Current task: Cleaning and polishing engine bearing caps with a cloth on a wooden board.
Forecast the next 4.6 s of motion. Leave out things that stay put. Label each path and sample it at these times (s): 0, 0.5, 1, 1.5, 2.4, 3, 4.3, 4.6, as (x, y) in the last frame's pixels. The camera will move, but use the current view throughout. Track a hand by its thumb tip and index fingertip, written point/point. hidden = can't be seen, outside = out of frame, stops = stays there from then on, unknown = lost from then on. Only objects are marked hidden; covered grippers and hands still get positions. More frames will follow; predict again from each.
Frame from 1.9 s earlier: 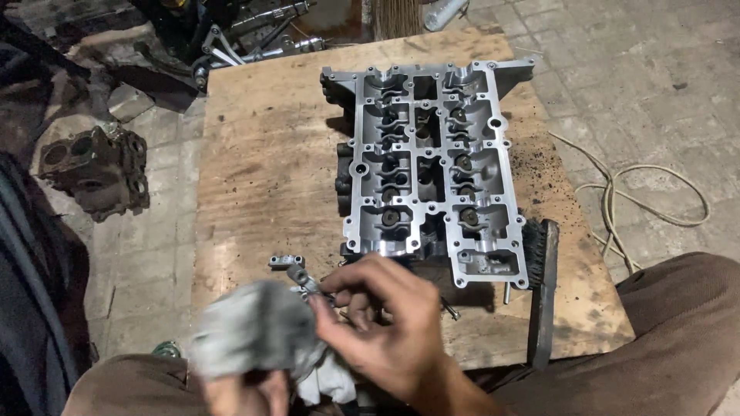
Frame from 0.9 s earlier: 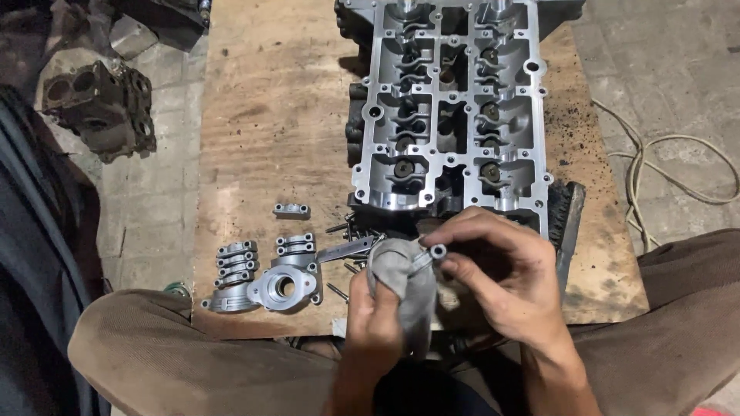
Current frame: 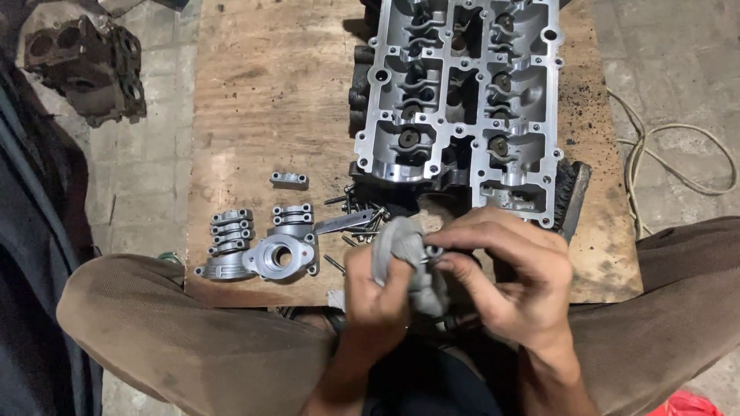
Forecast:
grey cloth rag: (407, 263) (418, 290) (402, 252) (394, 251) (370, 275) (380, 267) stops
small aluminium bearing cap: (429, 254) (437, 266) (433, 252) (419, 255) (383, 262) (410, 272) (409, 236) (406, 232)
left hand: (408, 258)/(418, 274) (414, 301)/(433, 270) (421, 259)/(424, 262) (407, 251)/(419, 255) (364, 257)/(384, 245) (396, 271)/(392, 280) (402, 270)/(414, 260) (385, 243)/(407, 251)
right hand: (436, 265)/(433, 243) (454, 269)/(441, 254) (448, 263)/(437, 238) (428, 264)/(425, 249) (396, 267)/(392, 250) (408, 267)/(401, 253) (417, 229)/(415, 218) (419, 228)/(422, 216)

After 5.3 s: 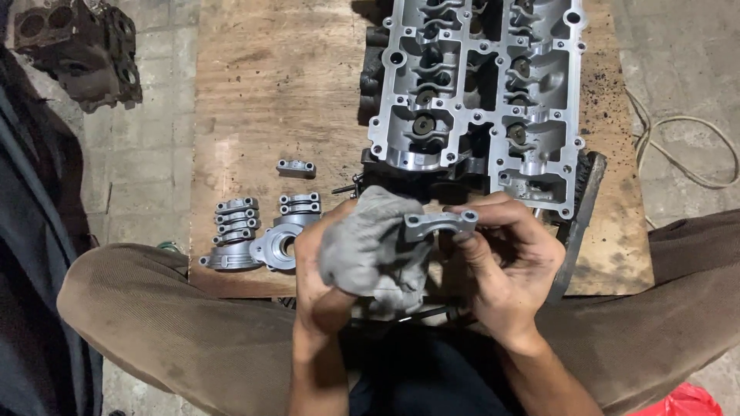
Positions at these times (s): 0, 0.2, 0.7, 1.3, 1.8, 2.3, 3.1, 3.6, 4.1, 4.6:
grey cloth rag: (372, 252) (389, 249) (418, 255) (377, 242) (409, 247) (394, 247) (403, 248) (417, 246) (423, 255) (433, 255)
small aluminium bearing cap: (441, 223) (449, 220) (453, 218) (406, 238) (423, 220) (407, 225) (384, 202) (417, 213) (429, 221) (430, 214)
left hand: (374, 279)/(396, 209) (385, 295)/(377, 210) (399, 248)/(408, 211) (368, 229)/(375, 207) (409, 229)/(411, 227) (385, 228)/(364, 198) (354, 206)/(383, 202) (397, 223)/(392, 192) (386, 211)/(419, 199) (401, 207)/(415, 230)
right hand: (449, 233)/(460, 215) (460, 228)/(469, 218) (464, 233)/(482, 229) (413, 259)/(427, 251) (438, 236)/(449, 229) (422, 243)/(433, 231) (431, 244)/(434, 234) (425, 254)/(447, 204) (444, 241)/(449, 227) (445, 240)/(466, 229)

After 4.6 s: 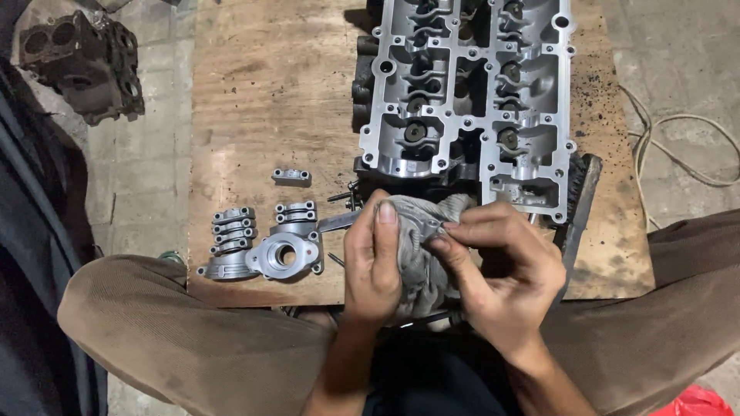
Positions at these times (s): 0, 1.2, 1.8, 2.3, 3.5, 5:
grey cloth rag: (422, 260) (466, 279) (430, 253) (431, 278) (414, 264) (426, 263)
small aluminium bearing cap: (419, 220) (460, 243) (417, 221) (442, 261) (415, 208) hidden
left hand: (390, 214)/(404, 235) (431, 241)/(455, 247) (402, 212)/(441, 202) (438, 263)/(441, 247) (420, 271)/(424, 254) (425, 258)/(422, 242)
right hand: (434, 245)/(454, 234) (470, 234)/(478, 232) (442, 249)/(459, 203) (453, 282)/(457, 265) (440, 230)/(444, 197) (283, 181)/(297, 189)

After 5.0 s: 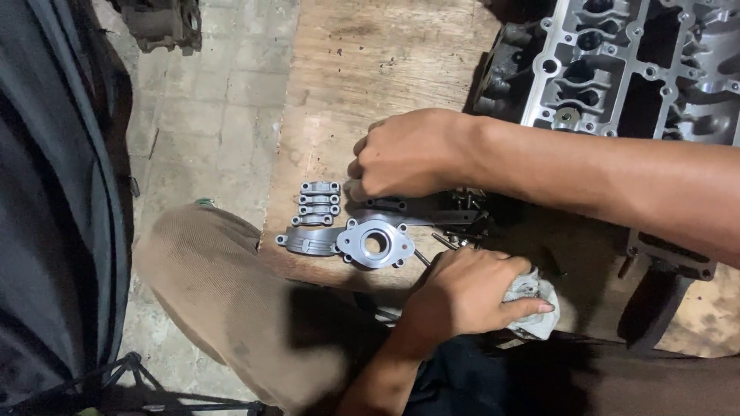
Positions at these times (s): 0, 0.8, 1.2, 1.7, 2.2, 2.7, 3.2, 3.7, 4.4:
grey cloth rag: (532, 305) (532, 303) (535, 300) (549, 326) (534, 300) (563, 298) (568, 314) (578, 323) (561, 304)
small aluminium bearing cap: hidden hidden hidden (389, 173) (589, 217) (618, 263) (625, 329) (605, 331) (652, 306)
left hand: (543, 304)/(521, 274) (544, 306)/(519, 276) (545, 302)/(527, 266) (557, 359)/(555, 322) (527, 306)/(511, 237) (572, 288)/(582, 246) (591, 330)/(575, 288) (587, 309)/(581, 305) (538, 346)/(555, 268)
right hand: (378, 174)/(389, 185) (419, 169)/(354, 175) (424, 179)/(348, 168) (409, 181)/(400, 167) (582, 256)/(611, 218) (605, 333)/(658, 295) (586, 349)/(647, 298) (582, 350)/(626, 297) (643, 342)/(708, 281)

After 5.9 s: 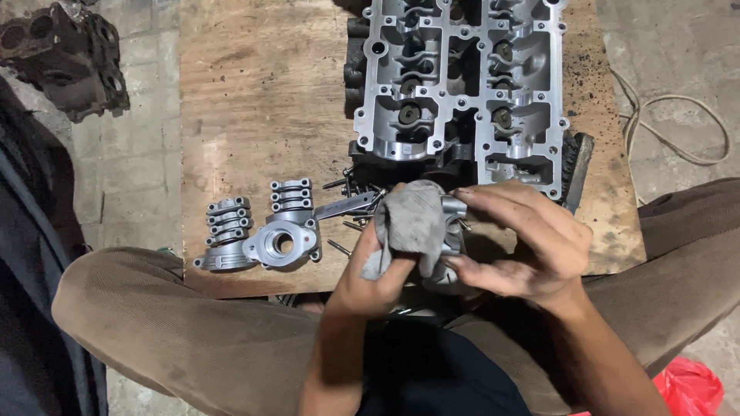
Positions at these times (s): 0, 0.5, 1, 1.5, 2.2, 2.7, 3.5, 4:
grey cloth rag: (410, 225) (426, 236) (425, 229) (409, 244) (395, 231) (400, 222) (393, 214) (401, 208)
small aluminium bearing cap: (452, 225) (459, 221) (449, 245) (438, 271) (440, 237) (434, 242) (440, 222) (432, 228)
left hand: (411, 255)/(419, 194) (440, 261)/(442, 220) (434, 262)/(441, 242) (408, 233)/(417, 254) (393, 223)/(401, 222) (392, 217)/(401, 209) (425, 220)/(413, 209) (400, 207)/(409, 211)
right hand: (450, 256)/(471, 198) (444, 264)/(470, 196) (439, 275)/(448, 216) (451, 293)/(433, 243) (450, 246)/(448, 216) (444, 245)/(440, 217) (445, 230)/(449, 200) (437, 237)/(444, 207)

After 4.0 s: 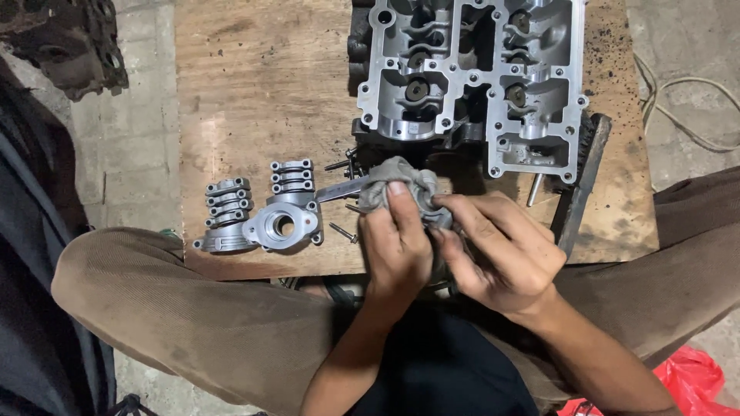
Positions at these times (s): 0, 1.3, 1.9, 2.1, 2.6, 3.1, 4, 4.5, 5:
grey cloth rag: (405, 194) (394, 196) (401, 205) (413, 202) (436, 201) (434, 191) (425, 211) (409, 214) (438, 231)
small aluminium bearing cap: (437, 215) (449, 200) (458, 209) (466, 212) (467, 204) (451, 218) (484, 205) (474, 207) (451, 220)
left hand: (404, 193)/(413, 197) (427, 206)/(439, 215) (426, 220)/(432, 224) (415, 212)/(429, 232) (411, 218)/(449, 245) (418, 237)/(424, 211) (469, 242)/(465, 210) (460, 227)/(427, 191) (438, 221)/(406, 185)
right hand: (443, 224)/(451, 193) (434, 242)/(474, 202) (450, 235)/(495, 177) (448, 236)/(490, 183) (452, 233)/(504, 180) (441, 242)/(487, 193) (492, 222)/(500, 181) (478, 230)/(497, 195) (464, 236)/(481, 203)

